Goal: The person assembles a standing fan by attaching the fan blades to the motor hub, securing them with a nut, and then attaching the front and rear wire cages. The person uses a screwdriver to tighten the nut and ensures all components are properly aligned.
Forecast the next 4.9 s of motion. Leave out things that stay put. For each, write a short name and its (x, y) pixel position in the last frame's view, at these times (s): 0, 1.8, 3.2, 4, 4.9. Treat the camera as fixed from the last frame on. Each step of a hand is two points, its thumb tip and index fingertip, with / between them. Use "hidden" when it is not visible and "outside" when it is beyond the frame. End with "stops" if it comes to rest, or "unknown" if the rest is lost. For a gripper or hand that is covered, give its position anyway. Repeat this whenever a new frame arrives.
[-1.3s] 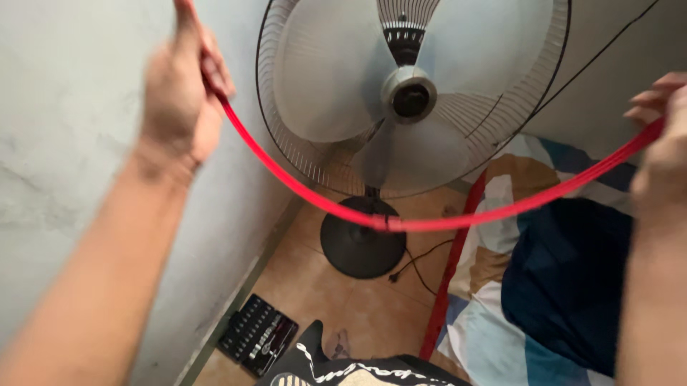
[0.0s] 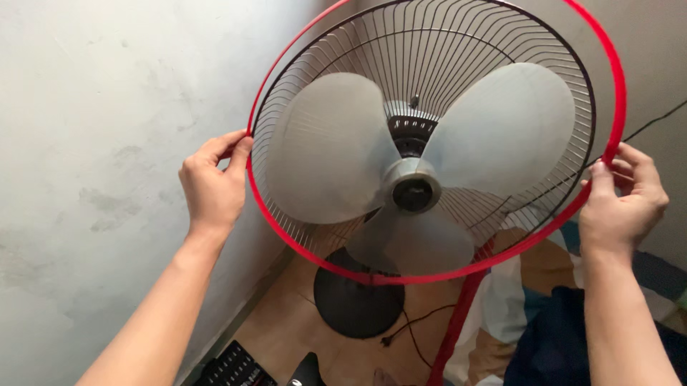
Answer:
red plastic fan guard ring: (374, 280) (369, 282) (375, 266) (369, 273) (366, 275)
left hand: (247, 138)/(244, 129) (427, 26)/(426, 17) (308, 25)/(311, 21) unknown
right hand: (604, 166)/(607, 151) (525, 60)/(542, 27) (576, 80)/(579, 77) (537, 59)/(550, 39) (516, 45)/(517, 33)

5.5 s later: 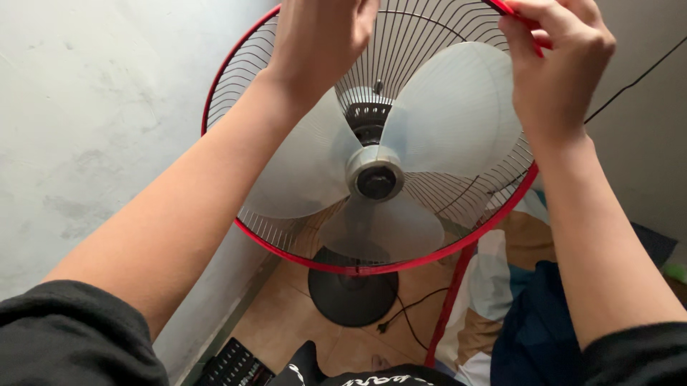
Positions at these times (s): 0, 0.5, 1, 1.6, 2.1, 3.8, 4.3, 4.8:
red plastic fan guard ring: (354, 270) (353, 279) (349, 287) (344, 285) (345, 282) (349, 272) (350, 266) (347, 274)
right hand: (508, 22)/(511, 12) (518, 41)/(521, 31) (532, 106)/(533, 99) (530, 122)/(533, 117) (531, 125)/(535, 122) (515, 182)/(525, 184) (514, 180)/(525, 182) (497, 196)/(508, 202)

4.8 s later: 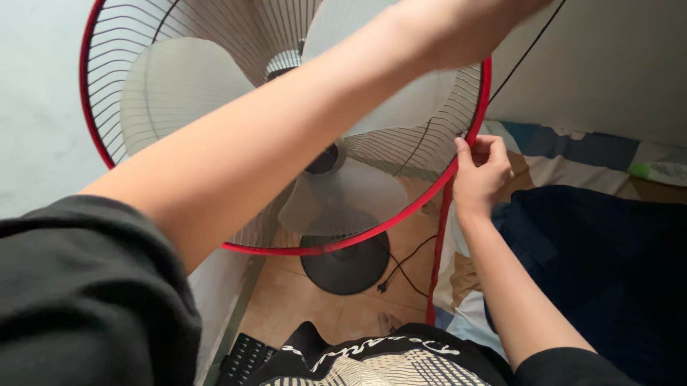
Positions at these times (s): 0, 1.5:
red plastic fan guard ring: (324, 249) (271, 249)
left hand: (486, 27)/(499, 26) (481, 166)/(482, 152)
right hand: (459, 138)/(471, 143) (460, 157)/(468, 158)

